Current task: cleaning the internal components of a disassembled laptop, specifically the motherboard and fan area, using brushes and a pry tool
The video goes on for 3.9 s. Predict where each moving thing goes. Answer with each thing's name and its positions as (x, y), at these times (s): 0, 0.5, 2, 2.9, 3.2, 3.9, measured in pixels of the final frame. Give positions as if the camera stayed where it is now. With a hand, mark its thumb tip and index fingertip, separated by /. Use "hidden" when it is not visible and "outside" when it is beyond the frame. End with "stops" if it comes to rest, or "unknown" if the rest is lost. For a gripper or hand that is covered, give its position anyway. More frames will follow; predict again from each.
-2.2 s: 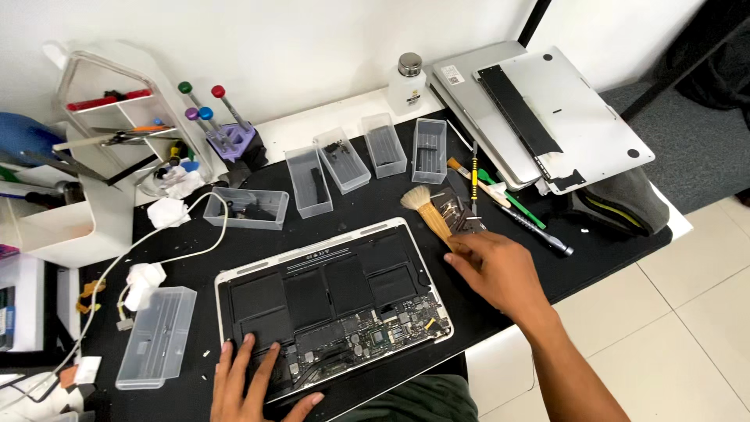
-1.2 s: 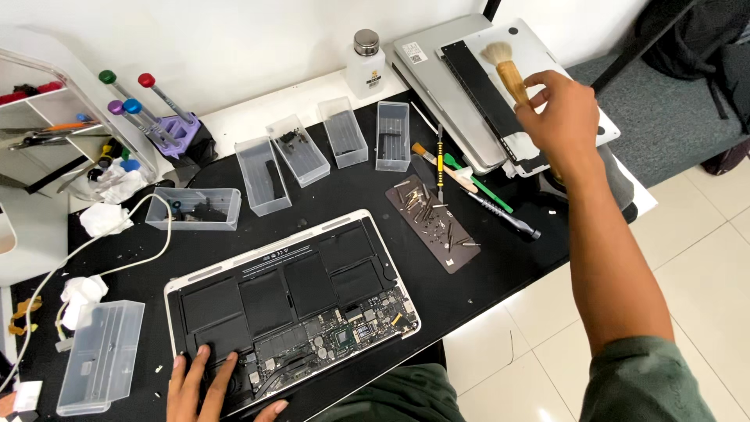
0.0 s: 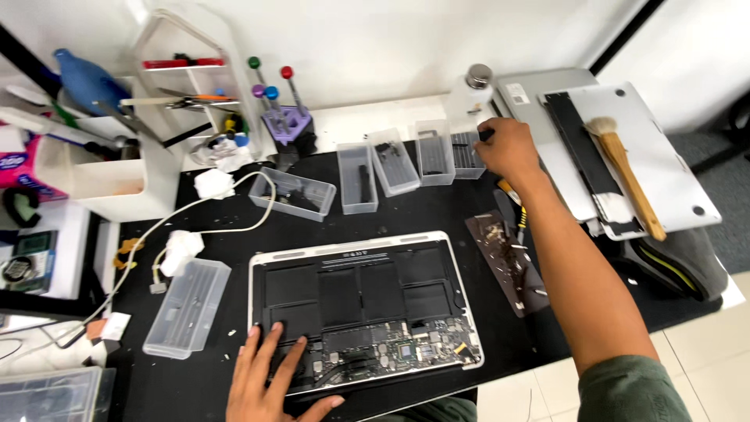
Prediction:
long clear plastic bin, nearly empty: (187, 307) (187, 307) (172, 381) (177, 378) stops
crumpled white tissue: (180, 251) (180, 251) (180, 251) (191, 215) (226, 185) hidden
left hand: (340, 391)/(306, 337) (343, 398)/(306, 338) outside (187, 227)/(191, 208) (197, 177)/(207, 179) (213, 171)/(229, 153)
right hand: (474, 143)/(479, 131) (375, 191)/(370, 164) (489, 298)/(467, 285) (409, 348)/(408, 300) (405, 350)/(409, 301) (407, 357)/(409, 306)

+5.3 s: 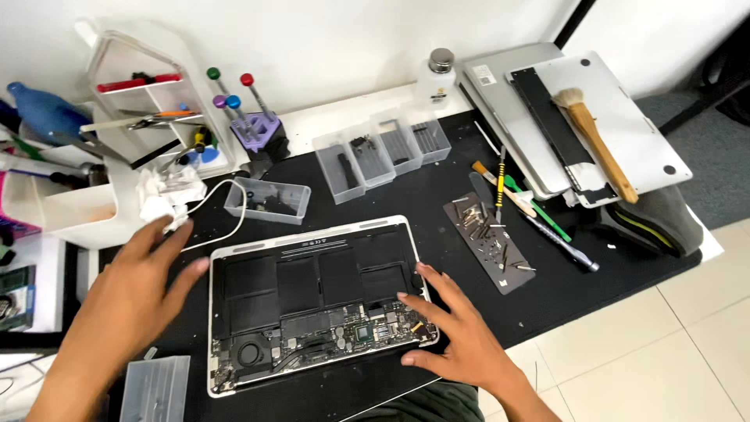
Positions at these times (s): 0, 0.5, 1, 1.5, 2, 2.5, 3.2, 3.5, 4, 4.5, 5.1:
clear plastic bin with a black strip: (339, 169) (339, 169) (339, 169) (339, 169) (339, 169) (339, 169) (339, 171) (337, 167) (318, 154) (312, 154) (316, 163)
clear plastic bin with small black parts: (368, 155) (368, 155) (368, 155) (368, 155) (368, 155) (368, 155) (368, 157) (362, 152) (340, 140) (330, 141) (331, 149)
clear plastic bin with a thin dark part: (397, 143) (397, 143) (397, 143) (397, 143) (397, 143) (397, 143) (396, 129) (389, 124) (372, 111) (375, 125) (378, 140)
clear ribbed plastic bin: (428, 137) (428, 137) (428, 137) (428, 137) (428, 137) (428, 137) (434, 138) (430, 141) (412, 138) (410, 137) (406, 133)
dark magnetic mat with screwdriver bits: (489, 241) (484, 234) (463, 236) (462, 213) (456, 205) stops
yellow and black pry tool: (500, 184) (500, 184) (500, 184) (500, 184) (496, 164) (487, 149) (492, 156) stops
left hand: (199, 269)/(187, 227) (190, 390)/(199, 385) unknown
right hand: (402, 354)/(401, 295) (487, 276)/(513, 224) (462, 270)/(480, 229) (463, 238)/(478, 203) (503, 183)/(502, 167) (500, 165)/(496, 155) (346, 170)/(367, 138) (343, 165)/(364, 143) (318, 151)/(348, 129) (302, 146)/(342, 113) (240, 164)/(233, 56)

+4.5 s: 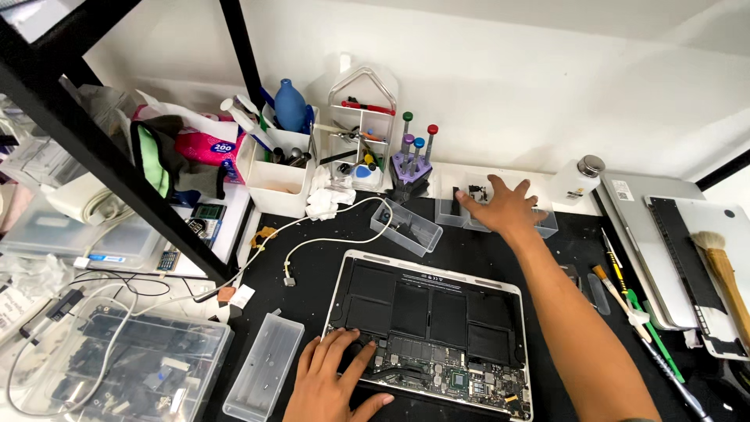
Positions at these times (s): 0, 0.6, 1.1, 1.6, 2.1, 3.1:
clear plastic bin with small black parts: (475, 196) (477, 204) (479, 212) stops
small flat black piece: (401, 196) (401, 196) (401, 196) (419, 191) hidden hidden
left hand: (391, 395)/(373, 344) (372, 359)/(376, 345) (380, 352)/(372, 324) (415, 198)/(404, 184) (408, 198)/(396, 188) (328, 157)/(327, 162)
right hand: (457, 192)/(491, 177) (402, 187)/(434, 108) (409, 177)/(414, 144) (408, 175)/(417, 146) (408, 175)/(418, 149) (457, 201)/(465, 148)

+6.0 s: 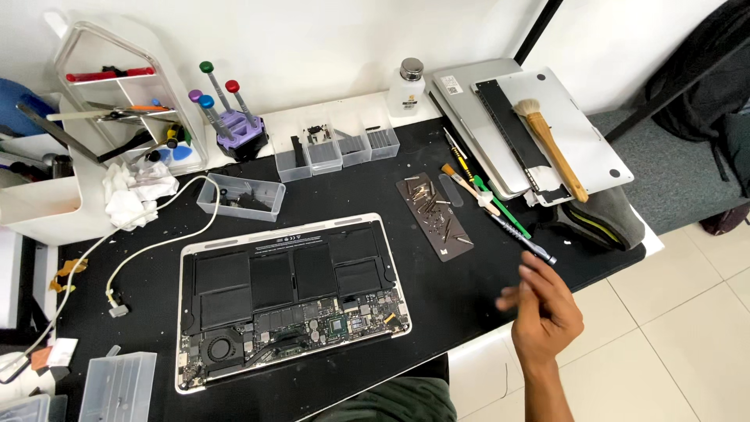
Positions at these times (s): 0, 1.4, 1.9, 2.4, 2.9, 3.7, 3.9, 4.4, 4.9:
large wooden brush with white bristles: (552, 149) (500, 188) (371, 263) (371, 263) (371, 263) (371, 263) (371, 263) (411, 256) (466, 287)
opened laptop with exposed motherboard: (291, 300) (285, 295) (285, 294) (283, 296) (280, 295) (279, 290) stops
right hand: (530, 283)/(523, 272) (513, 191)/(509, 177) (383, 292)/(375, 275) (347, 322)/(348, 314) (350, 321)/(349, 310) (383, 306)/(364, 305) (395, 301)/(374, 288) (444, 283)/(431, 262) (498, 316)/(499, 290)

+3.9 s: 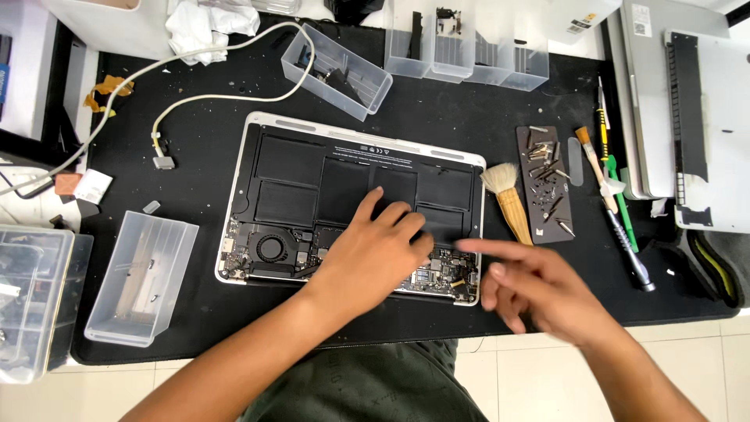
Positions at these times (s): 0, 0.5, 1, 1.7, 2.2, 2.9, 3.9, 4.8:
large wooden brush with white bristles: (516, 217) (532, 228) (623, 303) (636, 309) (658, 282) (613, 333) (487, 310) (441, 375)
left hand: (403, 256)/(416, 245) (395, 241)/(416, 242) (427, 247)/(414, 242) (428, 249)/(418, 238) (428, 250)/(421, 237) (297, 300)/(282, 278) (299, 295)/(253, 249) (297, 298)/(254, 250)
right hand: (490, 271)/(463, 244) (536, 264)/(531, 237) (619, 338)/(624, 307) (567, 295)/(565, 270) (607, 256)/(603, 258) (546, 311)/(537, 296) (477, 308)/(484, 313) (434, 338)/(434, 332)

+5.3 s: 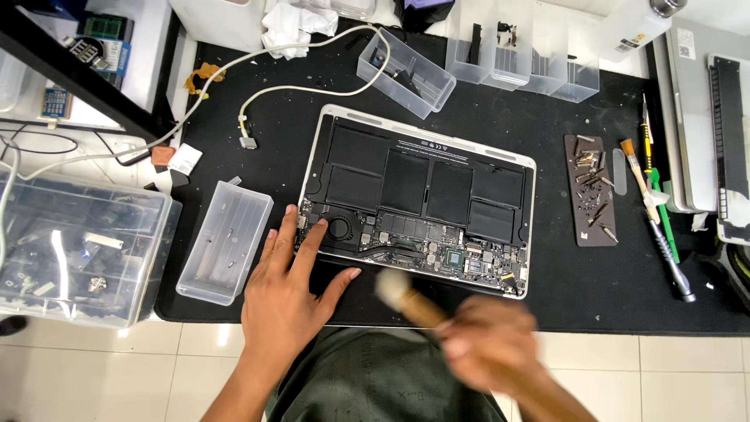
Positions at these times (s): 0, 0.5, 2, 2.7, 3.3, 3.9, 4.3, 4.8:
large wooden brush with white bristles: (451, 331) (431, 321) (485, 295) (456, 292) (467, 252) (459, 277) (452, 288) (466, 217)
left hand: (355, 271)/(323, 224) (357, 270)/(322, 224) (334, 273)/(305, 224) (345, 276)/(337, 243) (345, 276)/(332, 238) (345, 276)/(332, 237) (346, 276)/(331, 238) (347, 276)/(320, 235)
right hand: (453, 337)/(449, 334) (431, 326)/(428, 327) (436, 272)/(433, 275) (406, 275)/(401, 266) (441, 266)/(429, 244) (428, 288)/(413, 262) (413, 283)/(395, 260) (413, 221)/(404, 213)

